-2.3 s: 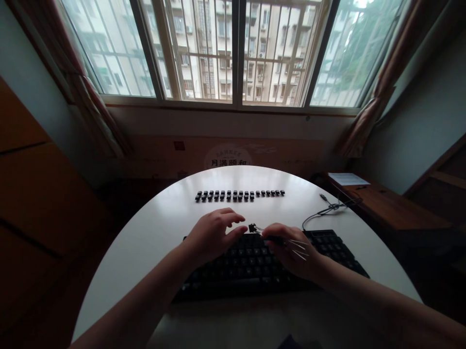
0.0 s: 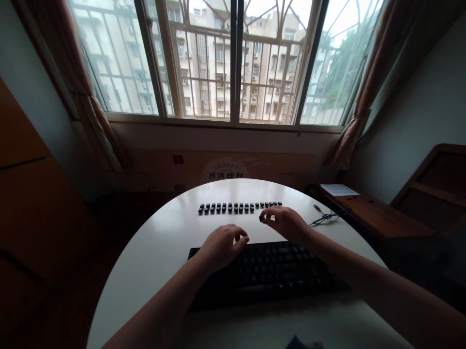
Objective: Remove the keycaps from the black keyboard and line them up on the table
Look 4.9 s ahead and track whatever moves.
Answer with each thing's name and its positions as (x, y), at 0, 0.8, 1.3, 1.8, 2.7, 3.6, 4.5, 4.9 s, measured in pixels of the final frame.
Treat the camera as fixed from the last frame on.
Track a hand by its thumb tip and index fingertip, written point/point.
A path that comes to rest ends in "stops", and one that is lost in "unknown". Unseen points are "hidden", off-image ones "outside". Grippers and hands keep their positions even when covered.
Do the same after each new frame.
wire keycap puller: hidden hidden hidden hidden (290, 220) (282, 236) stops
small black keycap: (262, 218) (258, 208) stops
left hand: (249, 240)/(250, 242) (243, 247)/(246, 250) (243, 247)/(245, 250) (243, 248)/(245, 250) (244, 252)/(244, 251) (264, 258)/(261, 241) stops
right hand: (265, 223)/(262, 220) (260, 211)/(257, 207) (259, 211)/(258, 208) (259, 211)/(259, 209) (294, 210)/(287, 216) (278, 233)/(277, 239) (276, 235)/(276, 241) (275, 231)/(276, 239)

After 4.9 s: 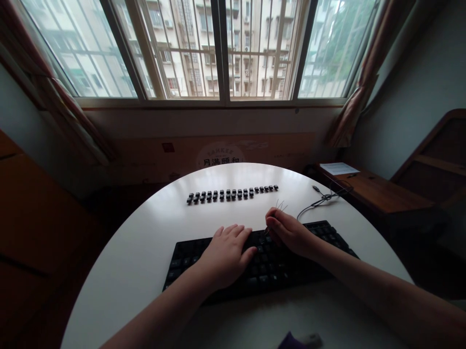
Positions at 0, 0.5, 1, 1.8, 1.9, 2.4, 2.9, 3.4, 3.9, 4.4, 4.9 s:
wire keycap puller: (274, 221) (272, 233) (284, 219) (283, 239) (282, 236) (274, 250) hidden hidden hidden hidden hidden
small black keycap: hidden hidden (265, 227) (236, 229) (240, 232) (250, 233) (256, 183) (257, 195) stops
left hand: (255, 248)/(253, 230) (256, 249)/(253, 231) (256, 249)/(253, 231) (246, 230)/(250, 228) (248, 233)/(253, 230) (252, 241)/(254, 220) (240, 237)/(241, 219) (242, 238)/(246, 229) (243, 238)/(247, 234) stops
right hand: (267, 220)/(269, 227) (263, 236)/(265, 237) (280, 221)/(277, 224) (276, 240)/(272, 242) (278, 233)/(271, 235) (257, 242)/(252, 234) (259, 189)/(256, 187) (260, 198)/(258, 195) (259, 196)/(257, 194) stops

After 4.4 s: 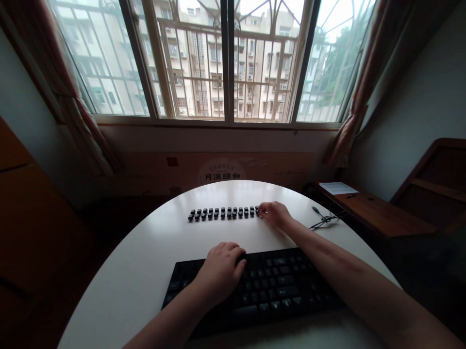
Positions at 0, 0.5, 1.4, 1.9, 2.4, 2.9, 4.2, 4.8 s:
wire keycap puller: hidden hidden (281, 241) (283, 241) (282, 247) (286, 245) (272, 269) (287, 252)
small black keycap: hidden hidden hidden hidden hidden hidden (253, 251) (239, 236)
left hand: (245, 261)/(248, 256) (245, 261)/(248, 257) (246, 260)/(249, 259) (247, 260)/(249, 257) (247, 261)/(249, 258) (247, 260)/(249, 257) (254, 257)/(255, 252) (243, 244)/(245, 240)
right hand: (261, 213)/(259, 212) (260, 213)/(259, 210) (277, 234)/(273, 242) (280, 234)/(280, 246) (275, 248)/(277, 256) (283, 242)/(282, 249) (277, 285)/(273, 283) (288, 259)/(283, 267)

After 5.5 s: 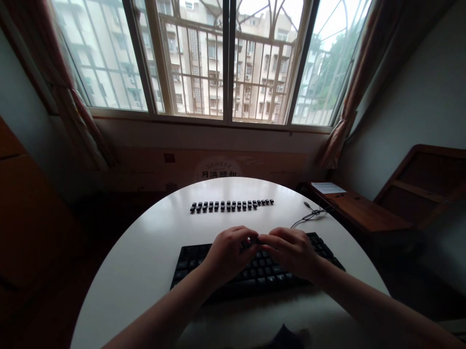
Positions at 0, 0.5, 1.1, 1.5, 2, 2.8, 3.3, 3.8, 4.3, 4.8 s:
wire keycap puller: hidden hidden hidden hidden hidden hidden (288, 213) (283, 218) (278, 227) (276, 230)
small black keycap: (256, 240) (263, 203) (263, 207) (261, 207) (261, 206) hidden hidden hidden hidden hidden
left hand: (258, 248)/(260, 244) (249, 243)/(252, 237) (248, 250)/(252, 247) (249, 250)/(252, 248) (248, 250)/(252, 247) (248, 250)/(252, 248) (259, 266)/(254, 250) (254, 254)/(249, 253) (248, 255)/(240, 254) (249, 255)/(241, 255)
right hand: (266, 248)/(261, 240) (266, 206)/(263, 204) (265, 208)/(262, 206) (263, 206)/(260, 205) (265, 205)/(261, 202) (267, 195)/(264, 196) (287, 204)/(284, 212) (284, 212)/(280, 220) (276, 224)/(274, 233) (272, 231)/(274, 240)

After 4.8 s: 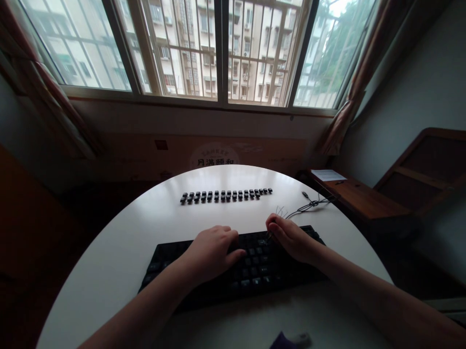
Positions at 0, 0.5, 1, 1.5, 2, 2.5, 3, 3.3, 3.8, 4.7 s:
wire keycap puller: (275, 224) (274, 229) (277, 232) (277, 252) (288, 233) (280, 257) hidden hidden hidden hidden
wide black keycap: hidden hidden (264, 234) (248, 240) (244, 230) (252, 241) (262, 207) (267, 194) stops
left hand: (243, 252)/(234, 251) (243, 252)/(235, 250) (244, 251)/(238, 246) (248, 247)/(251, 241) (243, 235)/(243, 229) (258, 252)/(253, 235) (250, 248)/(247, 227) (249, 248)/(243, 230) (249, 248)/(243, 226) (249, 246)/(243, 225)
right hand: (270, 226)/(272, 234) (268, 233)/(270, 238) (273, 236)/(272, 238) (271, 260)/(266, 253) (282, 234)/(278, 237) (266, 249)/(259, 239) (266, 211)/(264, 206) (271, 197)/(269, 196) (270, 196)/(268, 195) (267, 193)/(266, 195)

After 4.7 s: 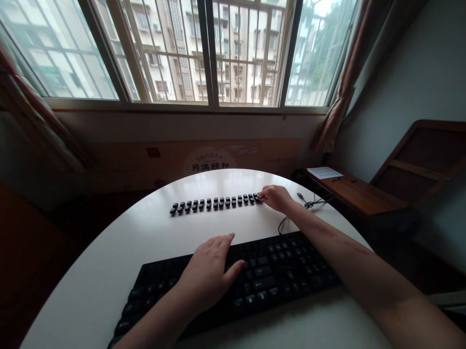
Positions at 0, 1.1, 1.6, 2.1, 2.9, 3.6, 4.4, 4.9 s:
wire keycap puller: hidden hidden hidden (313, 181) (284, 219) (281, 228) (282, 236) (285, 240)
black keyboard cable: (309, 205) (303, 208) (331, 223) (334, 229) stops
right hand: (261, 198)/(261, 200) (302, 196)/(295, 196) (334, 210)/(330, 215) (310, 167)/(294, 169) (280, 216)/(279, 226) (272, 232)/(277, 240) (272, 242)/(276, 245) (277, 246)/(278, 247)

